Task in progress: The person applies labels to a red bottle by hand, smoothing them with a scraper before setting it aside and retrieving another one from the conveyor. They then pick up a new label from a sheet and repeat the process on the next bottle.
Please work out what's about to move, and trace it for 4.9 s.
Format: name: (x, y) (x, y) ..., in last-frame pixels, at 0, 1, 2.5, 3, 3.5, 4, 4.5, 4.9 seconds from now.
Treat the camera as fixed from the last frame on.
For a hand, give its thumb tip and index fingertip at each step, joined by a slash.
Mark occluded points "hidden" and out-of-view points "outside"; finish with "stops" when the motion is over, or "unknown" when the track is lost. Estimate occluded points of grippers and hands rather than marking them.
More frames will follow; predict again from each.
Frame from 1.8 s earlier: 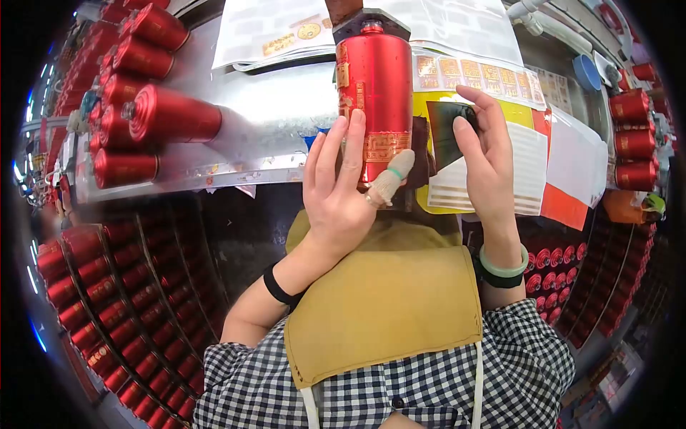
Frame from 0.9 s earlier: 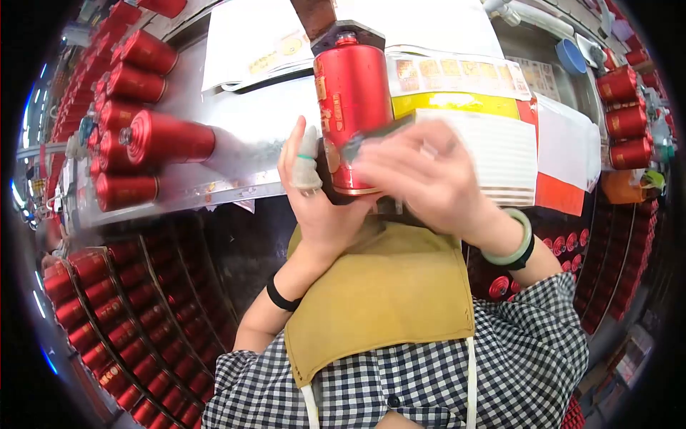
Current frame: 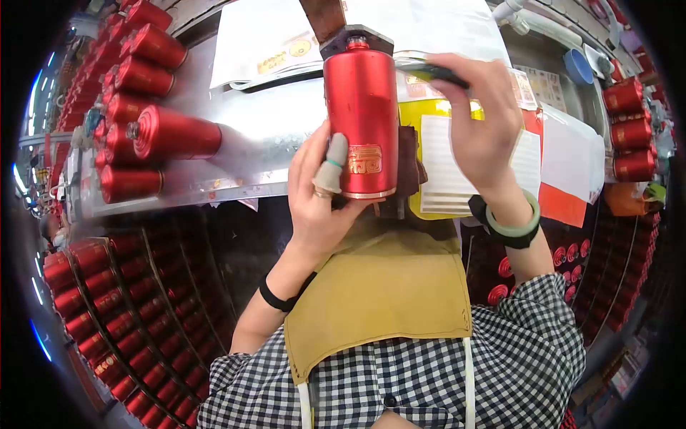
dark flat scraper: (431, 73) (409, 117) (381, 100) (420, 92) (380, 60) (386, 40) (392, 138) (408, 169)
left hand: (371, 184)/(335, 126) (383, 185)/(324, 117) (379, 183)/(321, 124) (365, 178)/(381, 144) (374, 192)/(325, 127) (367, 184)/(319, 124) (357, 189)/(339, 170) (352, 180)/(317, 117)
right hand: (438, 81)/(430, 67) (434, 124)/(425, 104) (402, 107)/(389, 89) (427, 96)/(419, 74) (397, 80)/(382, 66) (401, 45)/(393, 32) (414, 145)/(404, 127) (416, 161)/(419, 132)

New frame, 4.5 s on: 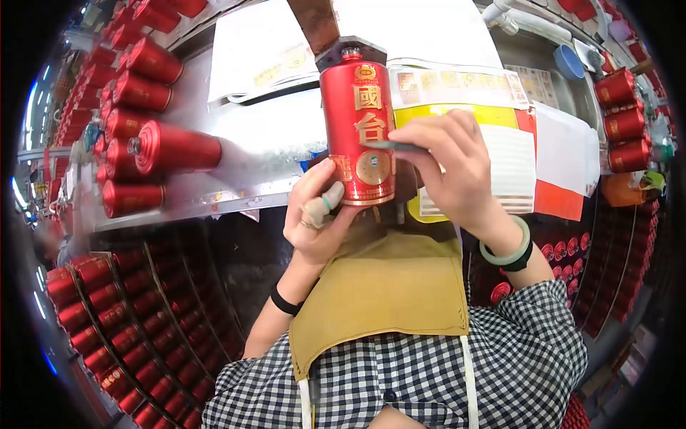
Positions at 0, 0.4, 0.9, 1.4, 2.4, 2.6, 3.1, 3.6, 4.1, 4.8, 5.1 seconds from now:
red bottle with gold labels: (358, 129) (358, 130) (360, 128) (361, 129) (357, 125) (359, 129) (358, 129) (347, 127) (363, 131) (337, 133) (341, 132)
dark flat scraper: (390, 146) (407, 175) (417, 183) (416, 178) (377, 134) (365, 122) (368, 163) (381, 201) (556, 168) hidden hidden
left hand: (358, 196)/(340, 179) (353, 188)/(316, 128) (360, 190)/(324, 125) (360, 190)/(319, 130) (374, 183)/(320, 135) (377, 195)/(320, 137) (368, 193)/(312, 130) (367, 191)/(319, 131) (378, 192)/(334, 123) (358, 195)/(319, 129) (362, 195)/(323, 128)
right hand: (412, 152)/(401, 135) (414, 166)/(415, 139) (420, 177)/(430, 165) (423, 168)/(430, 158) (371, 207)/(349, 202) (399, 133)/(385, 123) (391, 166)/(378, 159) (395, 197)/(391, 191) (540, 147)/(546, 165) (439, 49)/(445, 44) (509, 75)/(520, 73)

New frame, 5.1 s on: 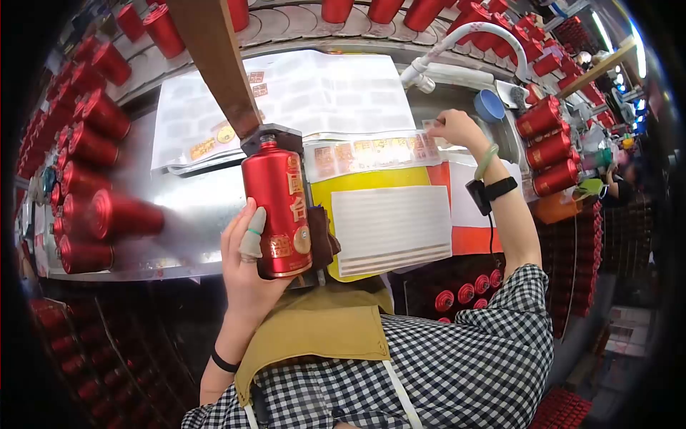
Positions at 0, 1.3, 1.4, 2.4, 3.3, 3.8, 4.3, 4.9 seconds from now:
red bottle with gold labels: (278, 209) (287, 207) stops
dark flat scraper: hidden (387, 191) (374, 204) (326, 166) (335, 166) (333, 166) (331, 166) (333, 192)
square gold label: (431, 127) (345, 178) (322, 197) (289, 187) stops
left hand: (299, 261)/(263, 208) (311, 259)/(262, 200) (313, 260)/(264, 201) (295, 210)/(263, 166) (297, 207)/(269, 165) (298, 208)/(269, 166) (282, 197)/(269, 168) (289, 201)/(269, 168)
right hand: (430, 132)/(440, 128) (359, 189)/(362, 185) (334, 208)/(335, 197) (282, 168)/(308, 161) (293, 172)/(313, 163) (290, 171)/(309, 160) (288, 172)/(311, 162) (332, 164)/(319, 161)

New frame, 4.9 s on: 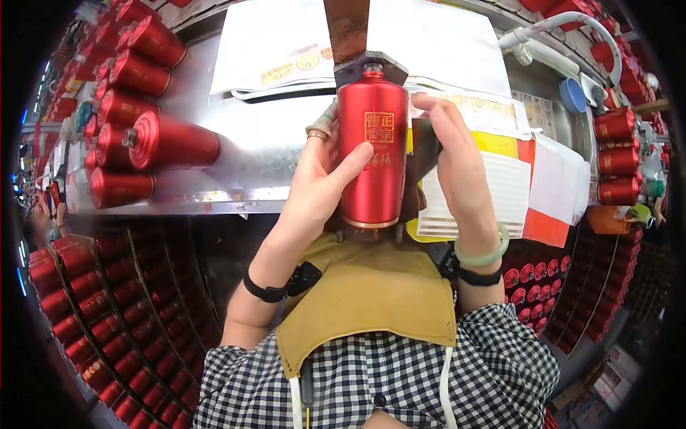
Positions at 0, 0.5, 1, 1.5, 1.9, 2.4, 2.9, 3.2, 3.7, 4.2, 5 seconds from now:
dark flat scraper: (424, 145) (401, 201) (400, 204) (403, 201) (400, 205) (449, 159) (430, 136) (431, 137) (443, 100) (362, 59) (356, 62)
left hand: (373, 145)/(349, 104) (375, 148)/(349, 103) (379, 148)/(352, 103) (382, 148)/(353, 102) (367, 136)/(354, 103) (361, 141)/(333, 102) (391, 158)/(351, 103) (391, 157)/(352, 104) (380, 154)/(339, 104) (276, 121)/(292, 102) (282, 120)/(299, 104)
right hand: (430, 113)/(412, 107) (402, 186)/(397, 166) (402, 187)/(399, 170) (404, 187)/(402, 169) (404, 189)/(400, 171) (441, 123)/(435, 114) (392, 135)/(409, 124) (395, 132)/(408, 124) (451, 99)/(448, 73) (388, 69)/(372, 57) (390, 68)/(376, 52)

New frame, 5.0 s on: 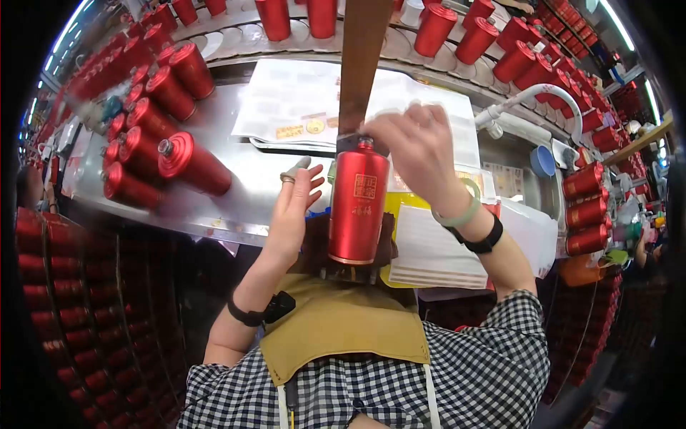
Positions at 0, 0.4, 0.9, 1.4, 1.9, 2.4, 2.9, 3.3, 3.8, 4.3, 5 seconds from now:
red bottle with gold labels: (358, 204) (360, 210) (188, 47) (209, 72) stops
dark flat scraper: (356, 136) (407, 241) (423, 235) (437, 254) (421, 254) (394, 259) (383, 264) (390, 241) (380, 236) stops
plain red bottle: (195, 164) (195, 164) (195, 164) (195, 164) (195, 164) (192, 162) (354, 217) (362, 204) (357, 201) stops
plain red bottle: hidden hidden hidden outside outside outside outside outside outside outside (218, 138)
left hand: (298, 169)/(308, 160) (371, 175)/(368, 172) (199, 32)/(183, 22) (217, 67)/(194, 50) (195, 92)/(184, 71) (206, 155)/(167, 146) (351, 185)/(353, 180) (367, 171)/(359, 170) (330, 26)/(304, 12) (369, 13)/outside (234, 143)/(202, 98)
right hand: (379, 142)/(370, 131) (402, 252)/(406, 242) (430, 235)/(433, 221) (443, 251)/(449, 241) (425, 254)/(430, 243) (400, 260)/(400, 244) (335, 289)/(384, 208) (350, 252)/(390, 193) (337, 252)/(387, 197) (337, 255)/(386, 202) (341, 246)/(387, 194)

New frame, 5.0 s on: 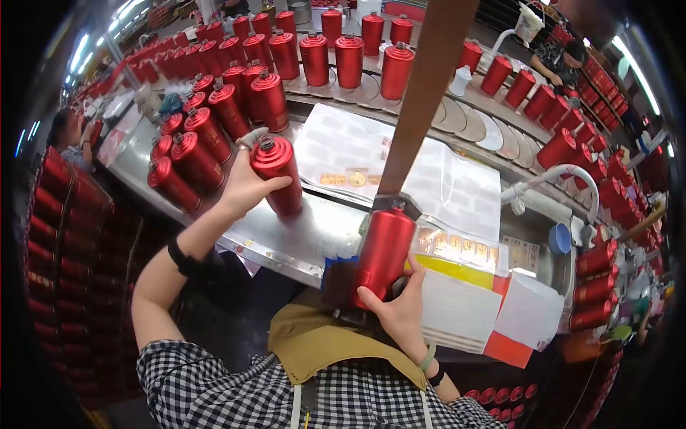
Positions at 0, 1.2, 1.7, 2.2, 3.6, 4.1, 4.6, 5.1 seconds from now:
dark flat scraper: (397, 287) (396, 288) (402, 294) (483, 330) (528, 364) (527, 364) (534, 369) (550, 305)
thin label strip: hidden hidden hidden hidden hidden (540, 347) (547, 346) (533, 272)
left hand: (286, 179)/(264, 130) (425, 396)/(489, 345) (361, 402)/(446, 347) (352, 264)/(351, 218) unknown
right hand: (361, 291)/(411, 254) (360, 291)/(414, 252) (374, 298)/(416, 254) (473, 321)/(472, 321) (537, 343)/(532, 350) (538, 344)/(534, 349) (545, 348)/(540, 353) (551, 276)/(547, 279)

